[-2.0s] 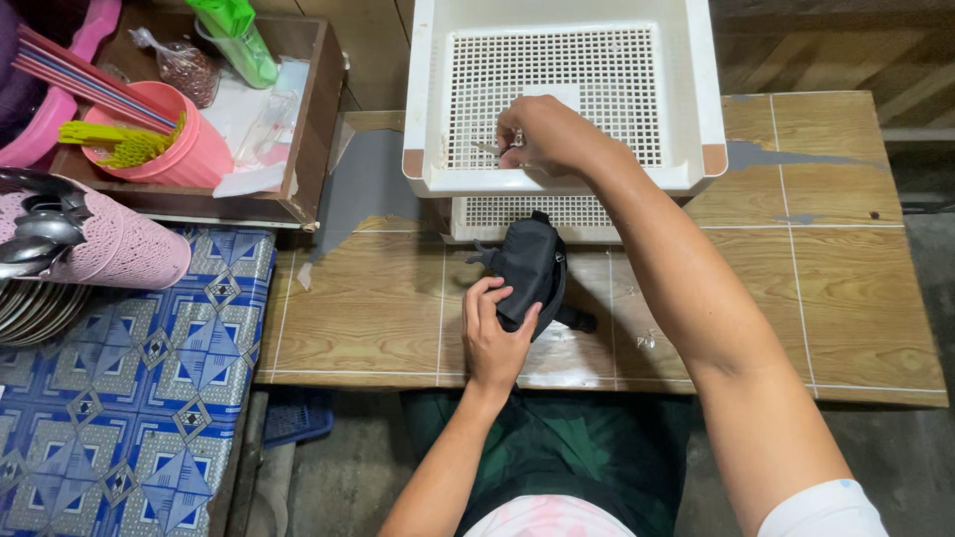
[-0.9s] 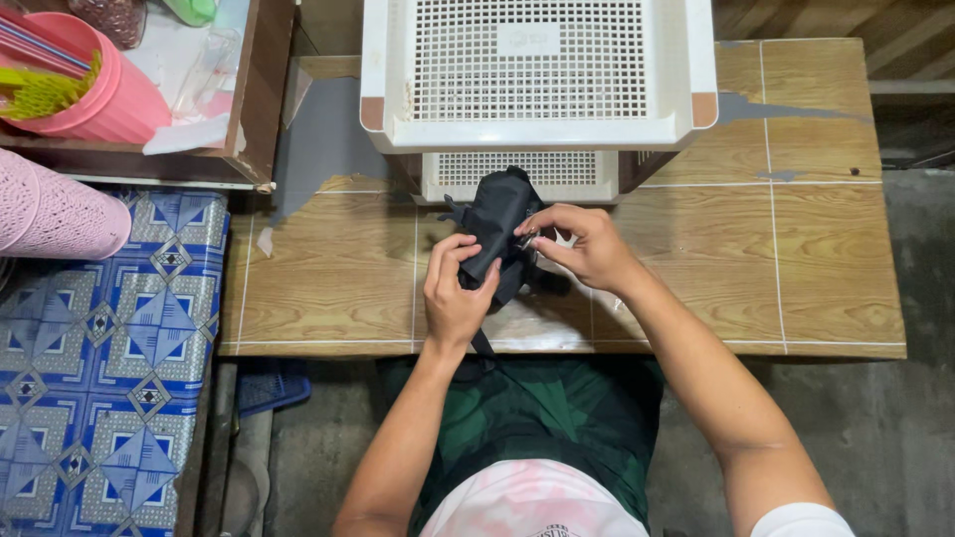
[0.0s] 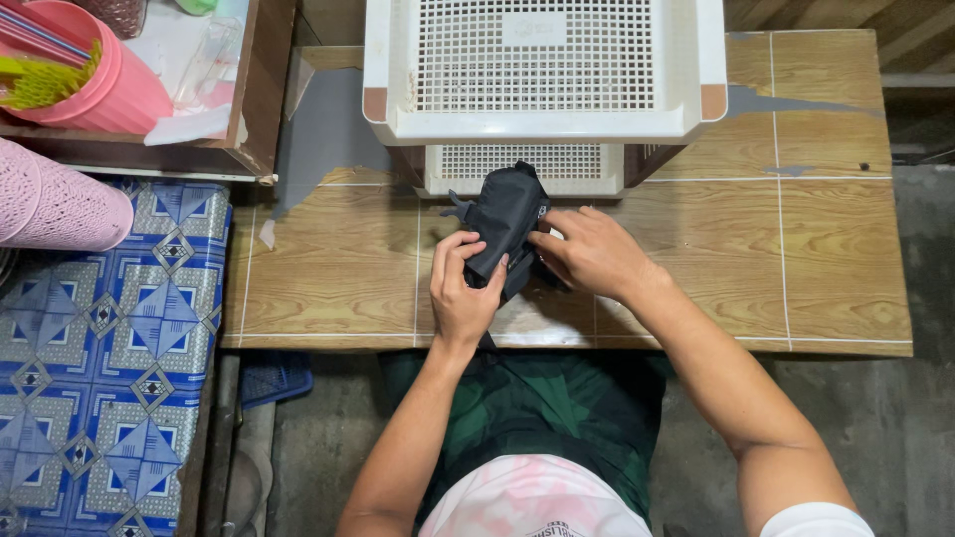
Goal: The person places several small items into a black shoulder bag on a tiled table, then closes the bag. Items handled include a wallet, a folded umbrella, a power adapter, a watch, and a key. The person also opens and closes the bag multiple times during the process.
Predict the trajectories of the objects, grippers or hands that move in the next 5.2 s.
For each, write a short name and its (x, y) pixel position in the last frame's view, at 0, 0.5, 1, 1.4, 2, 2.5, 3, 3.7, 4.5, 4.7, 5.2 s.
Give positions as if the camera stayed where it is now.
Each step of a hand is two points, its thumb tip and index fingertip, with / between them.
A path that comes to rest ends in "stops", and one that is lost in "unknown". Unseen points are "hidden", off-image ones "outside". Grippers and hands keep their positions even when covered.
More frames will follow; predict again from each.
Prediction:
black shoulder bag: (506, 227) (507, 233) (500, 233) (501, 239) (501, 243) (501, 246) (496, 241) (490, 245) (494, 248) (496, 247) (504, 253)
left hand: (503, 258)/(480, 245) (484, 252)/(467, 232) (420, 189)/(456, 187) (432, 204)/(479, 203) (478, 174)/(504, 169) (501, 178)/(510, 194) (487, 177)/(498, 184) (475, 179)/(482, 181) (461, 251)/(472, 246) (441, 262)/(467, 252) (432, 267)/(456, 247)
right hand: (546, 258)/(535, 239) (556, 217)/(560, 197) (542, 214)/(546, 193) (550, 206)/(549, 200) (530, 217)/(533, 205) (533, 216)/(535, 212) (538, 225)/(538, 226) (526, 292)/(530, 289) (558, 286)/(548, 236) (549, 274)/(548, 243) (579, 271)/(581, 251)

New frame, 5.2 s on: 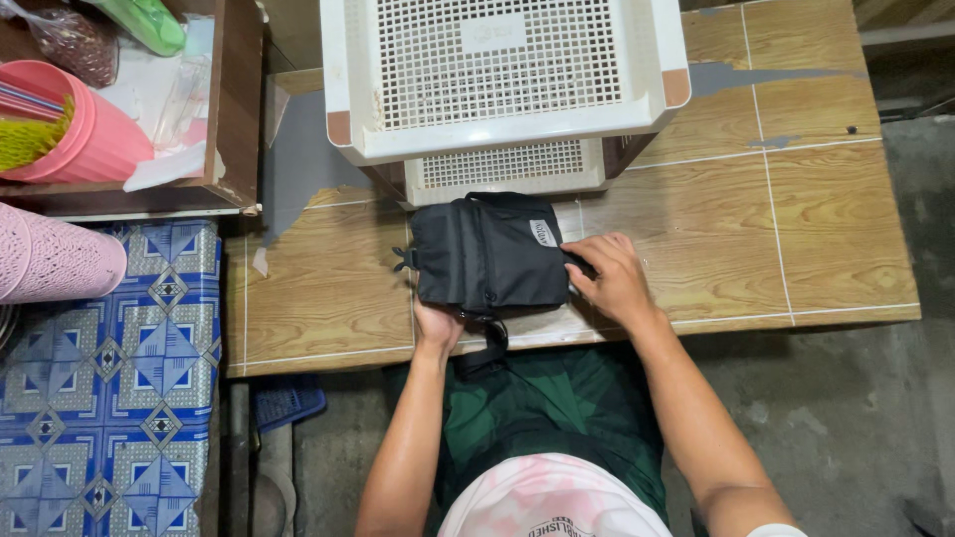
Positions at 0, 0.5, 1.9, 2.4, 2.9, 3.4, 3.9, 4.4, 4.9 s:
black shoulder bag: (492, 255) (508, 259) (520, 253) (520, 256) (519, 256) (519, 257) (521, 259) (521, 263) (514, 278)
left hand: (424, 274)/(447, 252) (413, 278)/(435, 260) (522, 272)/(514, 242) (520, 274)/(516, 240) (520, 274)/(511, 246) (520, 273)/(511, 246) (520, 275)/(511, 245) (473, 253)/(458, 242) (467, 269)/(455, 255)
right hand: (567, 268)/(567, 247) (587, 263)/(588, 232) (570, 259)/(562, 242) (560, 260)/(563, 230) (560, 261)/(559, 239) (556, 261)/(555, 240) (555, 263)/(554, 241) (570, 248)/(576, 224) (574, 277)/(576, 256)

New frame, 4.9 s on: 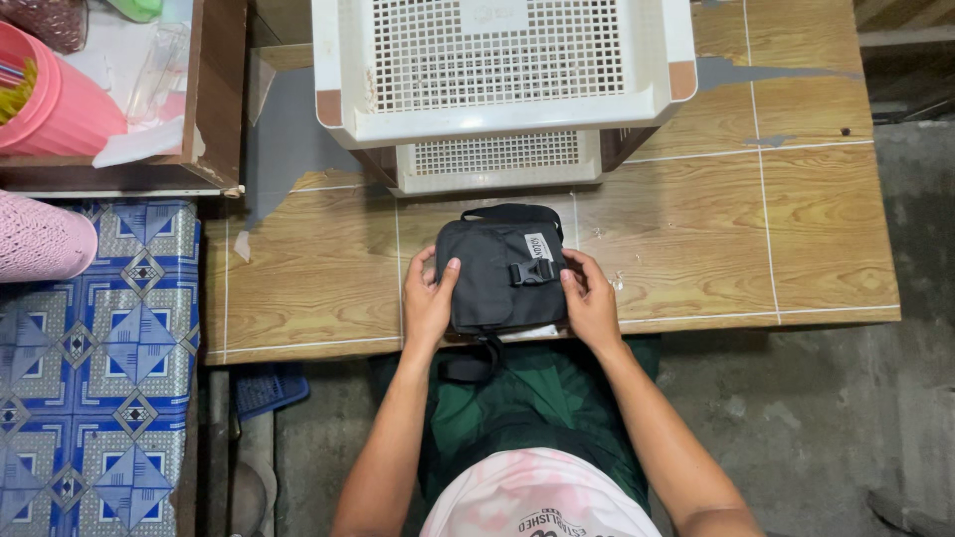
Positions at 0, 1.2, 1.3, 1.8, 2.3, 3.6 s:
black shoulder bag: (501, 273) (508, 262) (509, 259) (523, 239) (534, 242) (529, 266)
left hand: (453, 264)/(442, 248) (472, 212)/(471, 199) (473, 204)/(472, 195) (466, 221)/(461, 218) (493, 270)/(476, 248) (545, 192)/(542, 191)
right hand: (563, 273)/(565, 251) (509, 329)/(542, 285) (510, 323)/(541, 281) (579, 261)/(594, 234) (594, 226)/(593, 216) (574, 199)/(577, 198)

